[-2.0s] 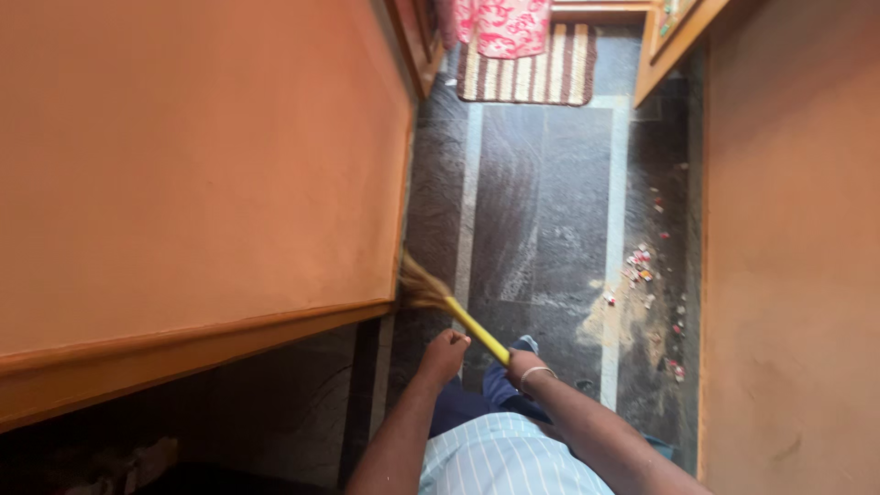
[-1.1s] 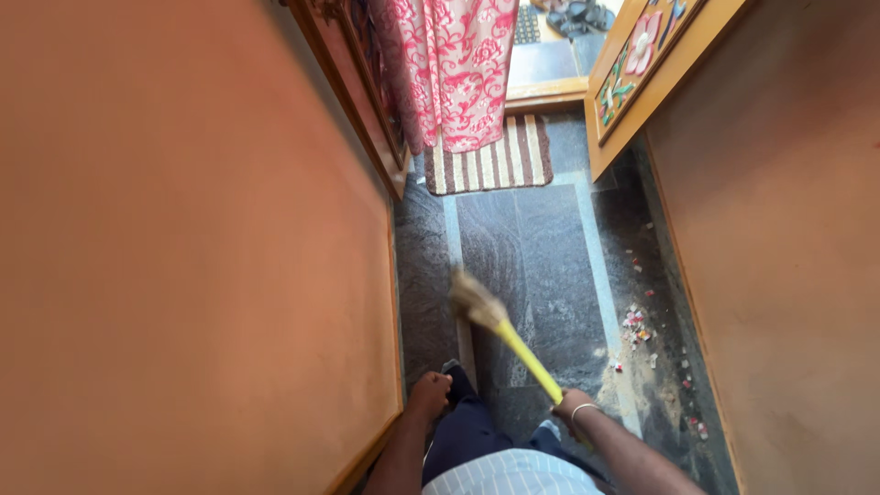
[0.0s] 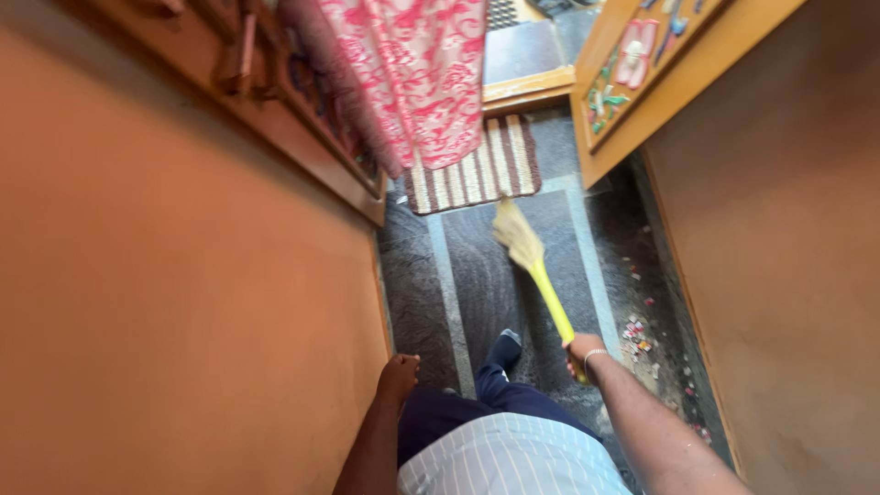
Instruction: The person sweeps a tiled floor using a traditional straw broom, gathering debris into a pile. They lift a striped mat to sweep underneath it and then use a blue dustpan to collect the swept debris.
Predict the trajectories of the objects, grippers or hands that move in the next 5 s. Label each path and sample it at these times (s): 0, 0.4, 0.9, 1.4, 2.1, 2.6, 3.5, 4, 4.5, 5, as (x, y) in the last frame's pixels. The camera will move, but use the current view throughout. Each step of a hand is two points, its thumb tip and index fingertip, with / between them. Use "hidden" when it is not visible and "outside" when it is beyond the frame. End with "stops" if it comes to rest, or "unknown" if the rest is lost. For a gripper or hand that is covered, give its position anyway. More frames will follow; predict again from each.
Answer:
straw broom with yellow handle: (539, 275) (490, 245) (544, 202) (469, 133) (476, 190) (513, 212) (513, 221) (531, 203) (533, 189) (526, 187)
brown and cream striped mat: (476, 166) (476, 166) (476, 166) (476, 166) (476, 166) (476, 166) (450, 158) (453, 154) (470, 176) (466, 165)
left hand: (419, 355)/(420, 363) (459, 299)/(457, 305) (415, 232)/(413, 241) (452, 206)/(450, 221) (496, 220)/(495, 229) (469, 223)/(471, 226) (415, 186)/(407, 187) (421, 175)/(417, 174) (437, 173)/(439, 177) (462, 193)/(458, 176)
right hand: (556, 341)/(558, 345) (511, 322)/(510, 318) (527, 268)/(530, 267) (469, 240)/(485, 227) (516, 233)/(530, 215) (533, 233)/(532, 222) (520, 227)/(531, 227) (533, 215)/(545, 215) (531, 200)/(541, 202) (524, 196)/(535, 199)

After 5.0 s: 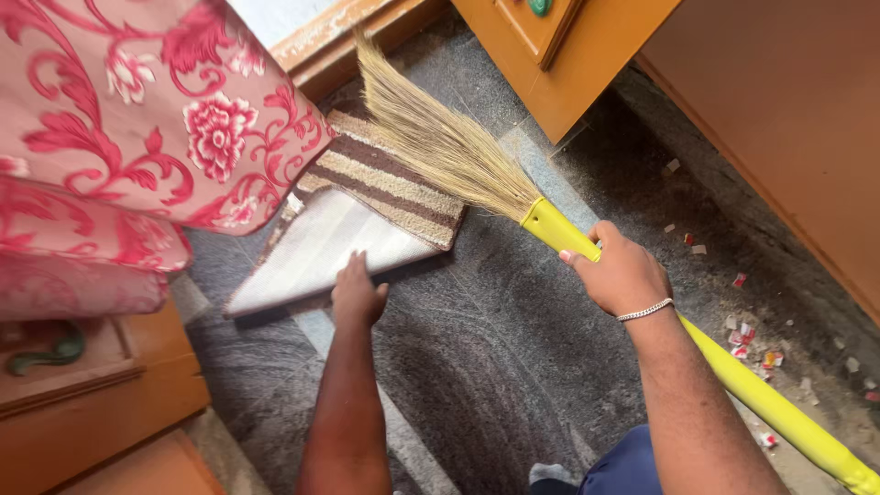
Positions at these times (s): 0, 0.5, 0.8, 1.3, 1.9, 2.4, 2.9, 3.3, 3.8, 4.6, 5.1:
straw broom with yellow handle: (550, 226) (537, 233) (518, 239) (516, 241) (519, 248) (562, 227) (596, 170) (592, 188) (600, 179) (515, 198) (502, 228)
brown and cream striped mat: (360, 217) (376, 245) (375, 233) (370, 237) (372, 237) (388, 223) (364, 191) (366, 156) (330, 126) (285, 46) (291, 66)
left hand: (385, 286)/(356, 252) (425, 367)/(409, 325) (400, 302)/(381, 278) (400, 298)/(393, 301) (375, 281)/(353, 282) (317, 250)/(296, 236) (293, 42)/outside outside/(273, 3) outside outside outside
right hand: (563, 257)/(591, 246) (551, 262)/(578, 252) (533, 262)/(557, 249) (535, 268)/(546, 244) (553, 275)/(565, 256) (562, 244)/(580, 263) (602, 207)/(604, 207) (596, 209)/(599, 192) (599, 213)/(609, 196) (521, 220)/(520, 223) (510, 245)/(517, 240)

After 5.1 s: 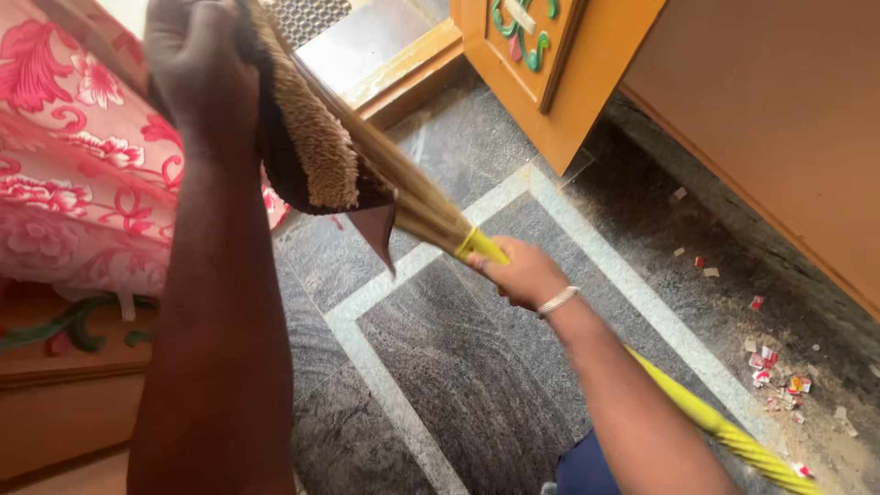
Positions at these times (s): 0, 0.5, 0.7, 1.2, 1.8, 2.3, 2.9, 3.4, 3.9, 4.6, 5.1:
straw broom with yellow handle: (476, 245) (494, 266) (504, 213) (480, 269) (496, 227) (475, 365) (417, 359) (358, 350) (401, 301) (496, 329) (570, 376)
brown and cream striped mat: (314, 138) (301, 158) (296, 132) (281, 142) (156, 211) (216, 493) outside (284, 462) (307, 464) (291, 426) (283, 374)
left hand: (210, 11)/(208, 23) (199, 59)/(189, 65) (188, 65)/(184, 54) (150, 53)/(144, 42) outside outside (272, 442)/(261, 458) (249, 432)/(241, 437) (268, 421)/(265, 430) (213, 409)/(205, 412) (190, 392)/(184, 403)
right hand: (480, 257)/(491, 255) (486, 267)/(500, 260) (501, 240)/(504, 246) (476, 283)/(482, 292) (487, 241)/(508, 234) (478, 377)/(473, 360) (428, 373)/(426, 357) (364, 363)/(367, 352) (402, 303)/(408, 309) (508, 347)/(512, 330) (589, 397)/(596, 373)

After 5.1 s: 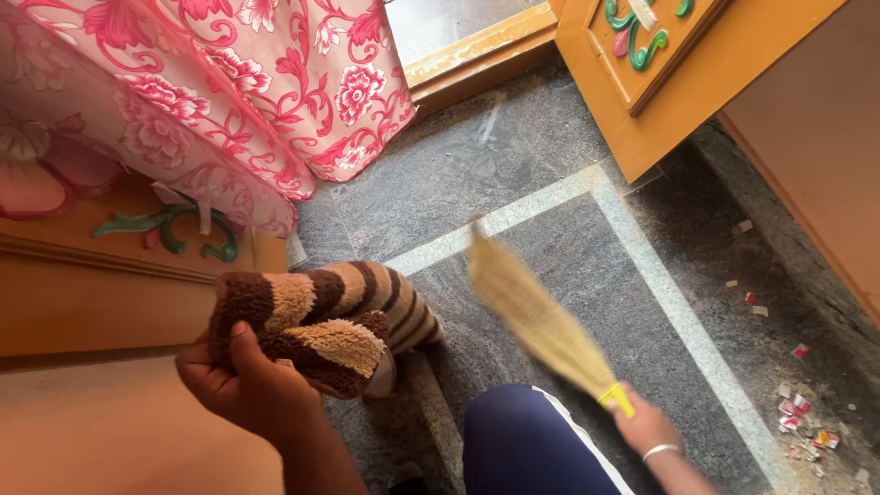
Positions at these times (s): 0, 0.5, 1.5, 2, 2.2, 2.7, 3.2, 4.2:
straw broom with yellow handle: (591, 374) (512, 329) (474, 213) (489, 297) (521, 292) (567, 362) (653, 323) (621, 270)
brown and cream striped mat: (330, 325) (330, 319) (265, 311) (299, 291) (297, 282) (339, 247) (373, 203) (383, 191)
left hand: (235, 326)/(227, 336) (251, 324)/(240, 327) (179, 331)/(171, 345) (226, 299)/(211, 309) (216, 309)/(200, 317) (273, 241)/(234, 228) (335, 182)/(287, 178) (339, 200)/(327, 195)
right hand: (608, 399)/(618, 376) (512, 338)/(515, 325) (482, 213)/(483, 217) (503, 307)/(508, 292) (534, 302)/(539, 294) (574, 374)/(579, 350) (664, 352)/(675, 332) (628, 280)/(635, 268)

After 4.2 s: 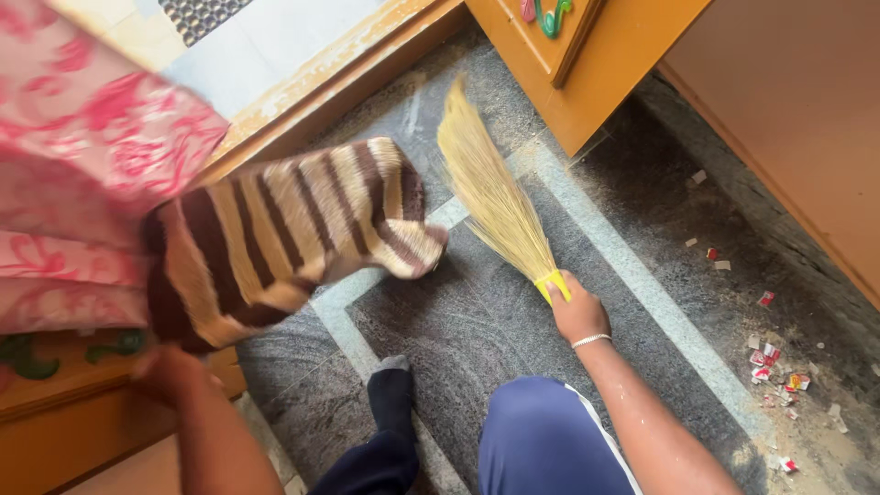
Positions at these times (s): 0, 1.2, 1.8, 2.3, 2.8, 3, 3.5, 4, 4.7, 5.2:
straw broom with yellow handle: (545, 275) (472, 235) (501, 225) (557, 271) (593, 300) (583, 295) (551, 202) (561, 181) (613, 178) (622, 171)
brown and cream striped mat: (289, 241) (422, 181) stops
orange wooden door with floral carving: (577, 44) (577, 44) (577, 44) (577, 44) outside outside outside outside outside outside
left hand: (213, 280)/(206, 274) (369, 277)/(355, 268) (393, 262)/(381, 254) (584, 89)/(519, 43) outside (585, 18)/outside outside outside outside outside
right hand: (550, 285)/(560, 269) (481, 252)/(487, 234) (514, 236)/(522, 216) (562, 282)/(567, 255) (590, 309)/(600, 281) (578, 311)/(591, 276) (552, 217)/(556, 208) (570, 189)/(570, 182) (607, 189)/(616, 179) (618, 178)/(618, 178)

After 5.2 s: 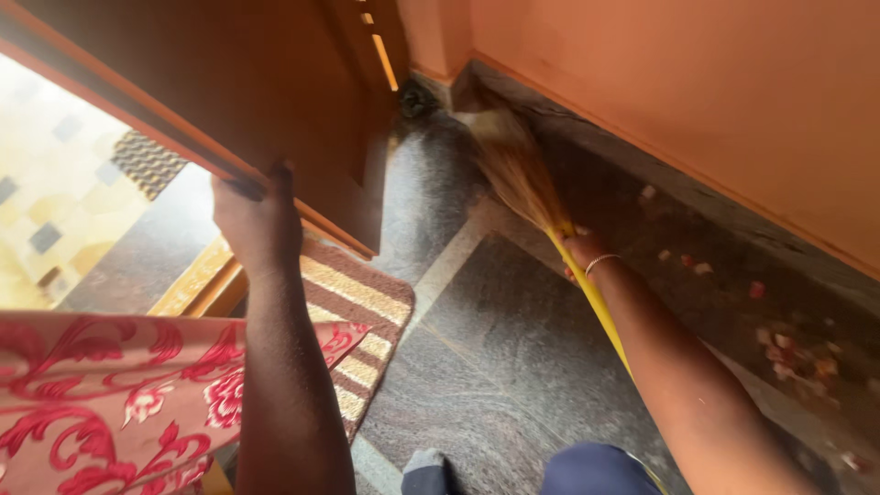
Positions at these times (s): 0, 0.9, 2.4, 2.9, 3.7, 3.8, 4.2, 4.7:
straw broom with yellow handle: (560, 231) (526, 228) (592, 271) (604, 359) (667, 376) (665, 372) (599, 286) (668, 352)
orange wooden door with floral carving: (247, 83) (234, 57) (258, 58) (306, 37) outside outside outside outside
left hand: (279, 163)/(247, 161) (297, 157)/(258, 152) (303, 158)/(264, 152) (386, 158)/(353, 153) (537, 144)/(495, 126) (563, 182)/(516, 160) (598, 322)/(563, 307) (576, 328)/(551, 322)
right hand: (557, 239)/(559, 237) (521, 244)/(521, 225) (584, 284)/(595, 265) (612, 386)/(619, 350) (671, 405)/(690, 372) (662, 395)/(684, 360) (606, 305)/(612, 271) (669, 365)/(685, 346)

